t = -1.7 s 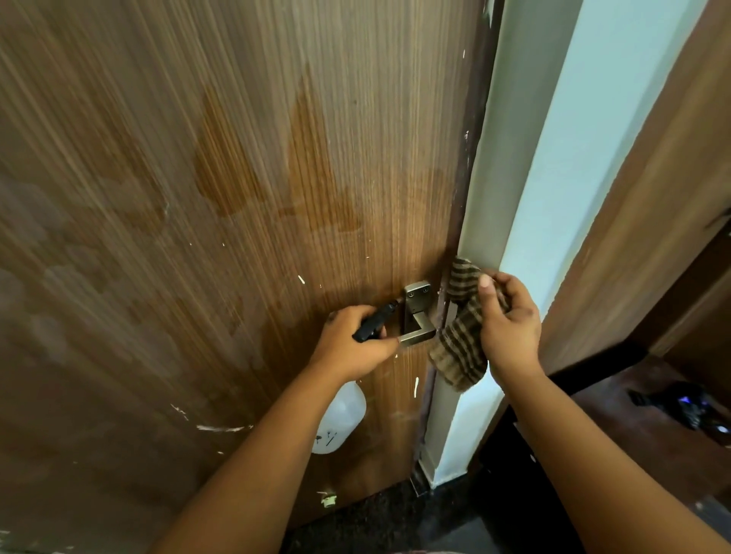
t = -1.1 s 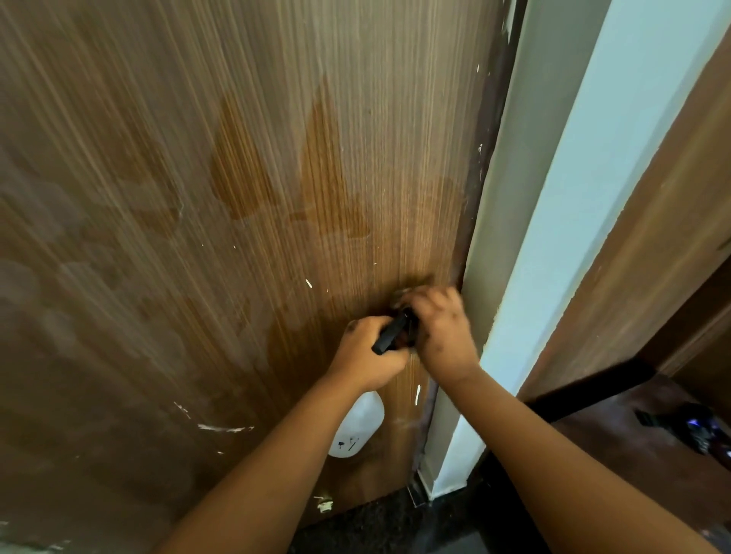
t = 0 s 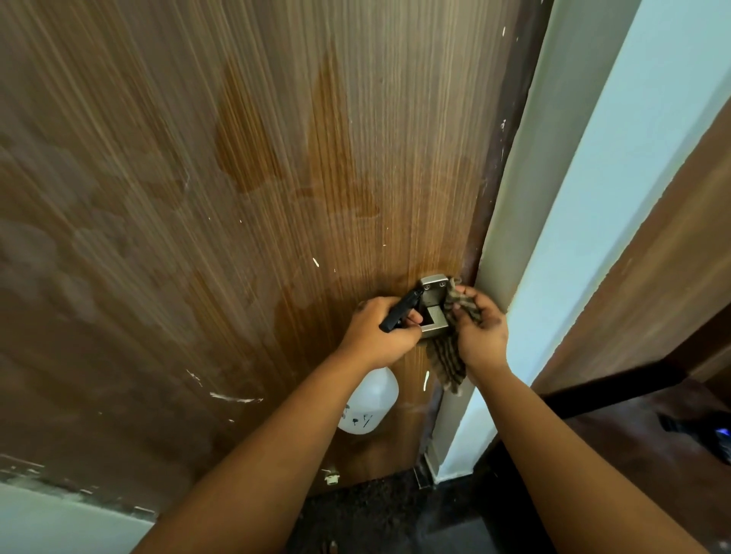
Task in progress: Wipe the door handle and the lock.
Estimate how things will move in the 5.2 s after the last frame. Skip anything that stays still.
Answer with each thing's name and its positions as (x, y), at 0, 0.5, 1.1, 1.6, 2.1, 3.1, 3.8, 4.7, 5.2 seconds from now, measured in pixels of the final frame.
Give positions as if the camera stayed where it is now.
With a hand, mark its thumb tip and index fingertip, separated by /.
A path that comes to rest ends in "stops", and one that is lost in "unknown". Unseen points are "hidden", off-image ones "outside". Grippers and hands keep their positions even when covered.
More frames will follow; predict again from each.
white spray bottle with black nozzle: (371, 386) (376, 386) (376, 386) (374, 385) (324, 390) (306, 380) (315, 382) (330, 388) (331, 398)
brown checked cloth: (451, 340) (450, 354) (452, 357) (435, 366) (401, 365) (436, 356) (421, 342) (423, 333) (435, 381)
left hand: (415, 324)/(420, 318) (416, 323)/(420, 319) (417, 322)/(421, 320) (420, 318)/(418, 320) (383, 329)/(376, 327) (390, 341)/(365, 342) (385, 337)/(359, 340) (388, 336)/(380, 337) (387, 337)/(388, 334)
right hand: (457, 310)/(453, 290) (454, 320)/(450, 302) (455, 322)/(449, 305) (445, 341)/(442, 321) (413, 339)/(394, 334) (472, 330)/(486, 312) (443, 290)/(444, 296) (454, 293)/(462, 279) (441, 349)/(442, 349)

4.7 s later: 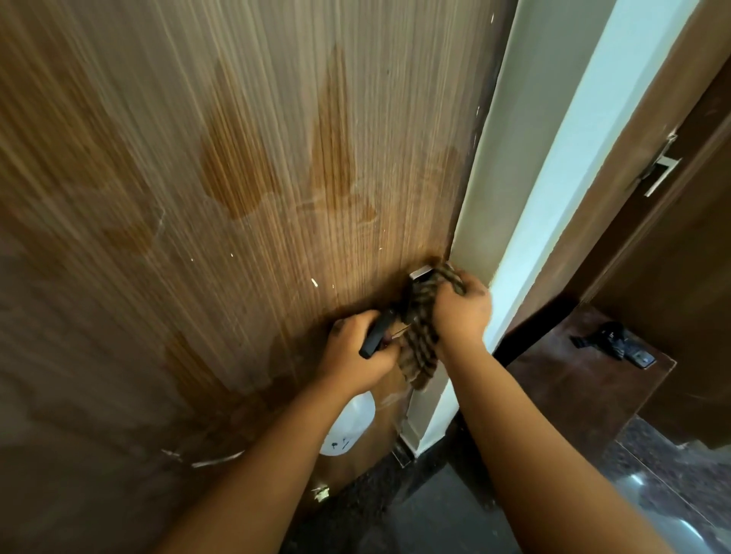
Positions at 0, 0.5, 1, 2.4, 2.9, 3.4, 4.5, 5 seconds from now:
white spray bottle with black nozzle: (351, 411) (353, 422) (357, 420) (407, 457) (383, 428) (358, 424) (339, 416) (326, 425)
brown checked cloth: (421, 327) (434, 368) (412, 342) (453, 305) (432, 310) (460, 312) (374, 374) (423, 368)
left hand: (394, 339)/(388, 343) (392, 340)/(390, 337) (391, 341)/(389, 341) (441, 360)/(428, 366) (400, 336)/(387, 335) (367, 330)/(370, 325) (369, 327)/(365, 324) (380, 339)/(367, 336)
right hand: (445, 281)/(445, 265) (432, 336)/(432, 336) (413, 310)/(404, 309) (444, 301)/(445, 289) (436, 339)/(418, 315) (437, 342)/(413, 318) (379, 333)/(366, 340) (405, 302)/(394, 320)

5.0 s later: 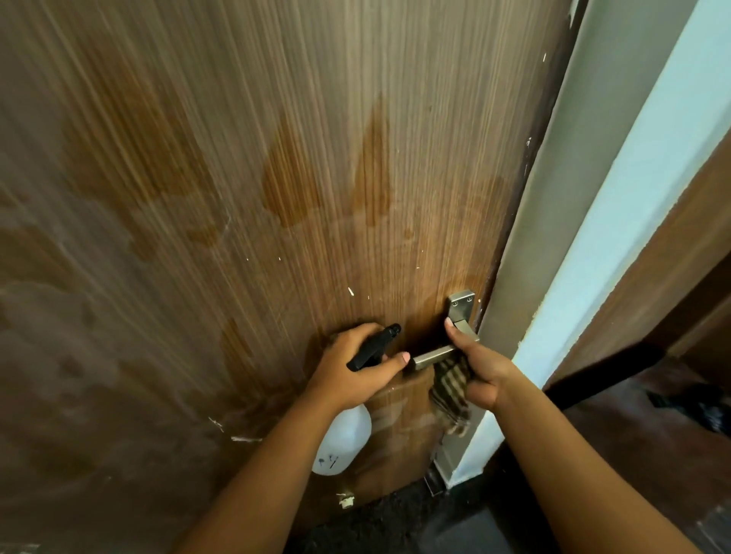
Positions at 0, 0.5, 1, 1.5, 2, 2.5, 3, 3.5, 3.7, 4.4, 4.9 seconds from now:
white spray bottle with black nozzle: (345, 425) (337, 437) (345, 442) (349, 443) (345, 439) (339, 434) (340, 427) (341, 428) (343, 426) (368, 429) (388, 447)
brown checked cloth: (451, 391) (481, 397) (521, 371) (477, 360) (482, 347) (458, 383) (418, 359) (412, 371) (434, 372) (461, 327) (439, 343)
left hand: (407, 353)/(396, 349) (425, 385)/(405, 378) (425, 387)/(409, 377) (417, 382)/(401, 380) (412, 384)/(397, 379) (400, 377)/(394, 372) (397, 369)/(399, 360) (398, 367)/(383, 365) (393, 365)/(382, 365) (401, 359)/(398, 358) (415, 368)/(409, 366)
right hand: (440, 322)/(429, 338) (465, 346)/(481, 348) (463, 368)/(451, 355) (434, 363)/(424, 366) (445, 377)/(434, 370) (465, 385)/(480, 342) (405, 355)/(399, 346) (407, 348)/(400, 338) (431, 337)/(426, 333) (447, 348)/(444, 321) (467, 315)/(459, 325)

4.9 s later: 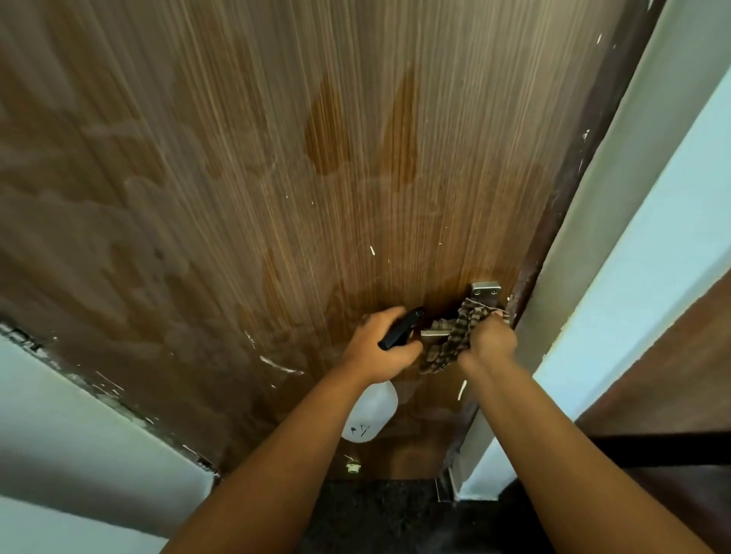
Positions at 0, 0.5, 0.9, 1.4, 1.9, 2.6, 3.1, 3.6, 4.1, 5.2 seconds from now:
white spray bottle with black nozzle: (372, 400) (387, 412) (396, 428) (400, 418) (387, 417) (390, 425) (378, 420) (373, 417) (368, 418) (411, 418)
brown checked cloth: (459, 334) (464, 339) (475, 351) (491, 292) (498, 303) (499, 356) (445, 350) (438, 356) (474, 386) (516, 345)
left hand: (419, 341)/(413, 337) (439, 351)/(432, 339) (455, 360)/(442, 354) (450, 350)/(439, 350) (437, 344)/(430, 345) (445, 357)/(435, 357) (427, 358)/(421, 357) (420, 351)/(415, 350) (410, 353)/(406, 351) (432, 350)/(428, 340)
right hand: (493, 312)/(486, 323) (490, 320)/(490, 327) (503, 322)/(495, 329) (487, 308)/(490, 283) (457, 324)/(444, 302) (510, 326)/(502, 306) (468, 338)/(456, 328) (447, 343)/(427, 333) (504, 363)/(485, 356) (434, 344)/(439, 339)

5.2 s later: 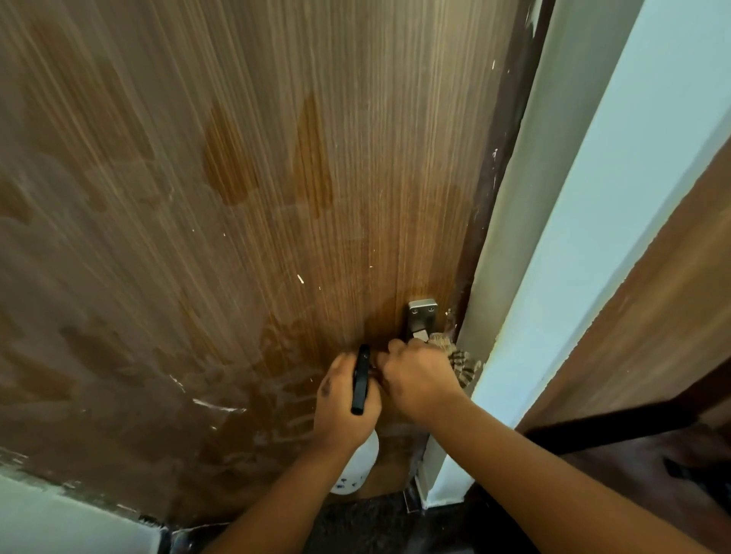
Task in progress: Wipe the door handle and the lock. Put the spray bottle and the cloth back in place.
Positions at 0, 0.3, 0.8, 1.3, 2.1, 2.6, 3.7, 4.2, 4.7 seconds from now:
white spray bottle with black nozzle: (356, 450) (364, 455) (352, 425) (343, 420) outside outside hidden hidden hidden
brown checked cloth: (456, 359) (450, 357) (436, 334) (409, 371) (186, 480) outside hidden hidden hidden
brown wooden door with metal lever handle: (251, 251) (254, 251) (245, 242) (229, 264) (229, 264) (229, 264) hidden hidden hidden
left hand: (373, 375)/(371, 362) (381, 381)/(374, 363) (363, 356)/(363, 347) (355, 340)/(355, 344) (105, 502)/(78, 519) outside unknown
right hand: (377, 367)/(382, 360) (385, 398)/(392, 376) (372, 351)/(383, 348) (363, 336)/(387, 307) (133, 448)/(169, 427) outside unknown

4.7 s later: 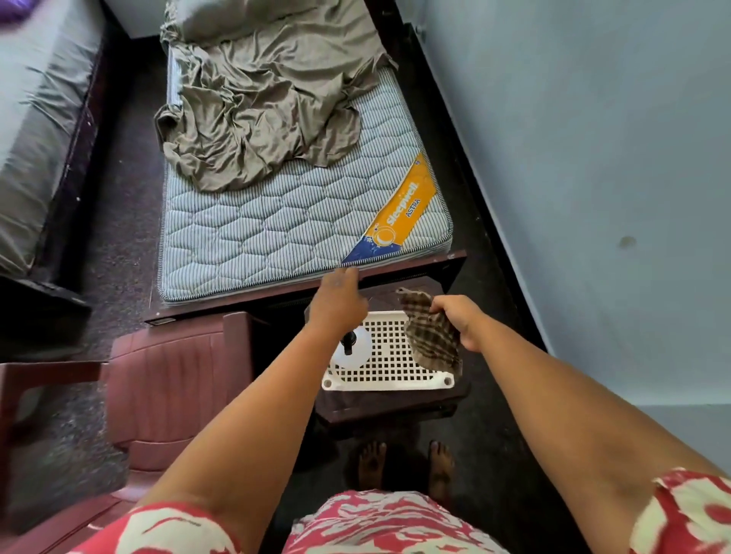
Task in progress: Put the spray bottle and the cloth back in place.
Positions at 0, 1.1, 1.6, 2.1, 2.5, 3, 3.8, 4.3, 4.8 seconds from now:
white spray bottle with black nozzle: (351, 345) (351, 345) (351, 345) (351, 345) (351, 345) (351, 345) (351, 345) (342, 329) (340, 331)
brown checked cloth: (431, 334) (412, 305) (429, 309) (434, 326) (422, 369) (406, 375) (401, 370) (394, 372) (395, 371)
left hand: (358, 295)/(352, 287) (417, 293)/(419, 301) (426, 319)/(405, 298) (394, 320)/(383, 295) (378, 371)/(388, 343) (342, 400)/(357, 364) (372, 362)/(340, 374) (347, 330)/(334, 328) (364, 377)/(356, 373)
right hand: (431, 312)/(431, 317) (419, 322)/(407, 308) (446, 327)/(450, 312) (484, 332)/(486, 310) (464, 351)/(447, 336) (462, 386)/(446, 363) (436, 367)/(446, 339) (448, 367)/(435, 343) (441, 355)/(437, 337)

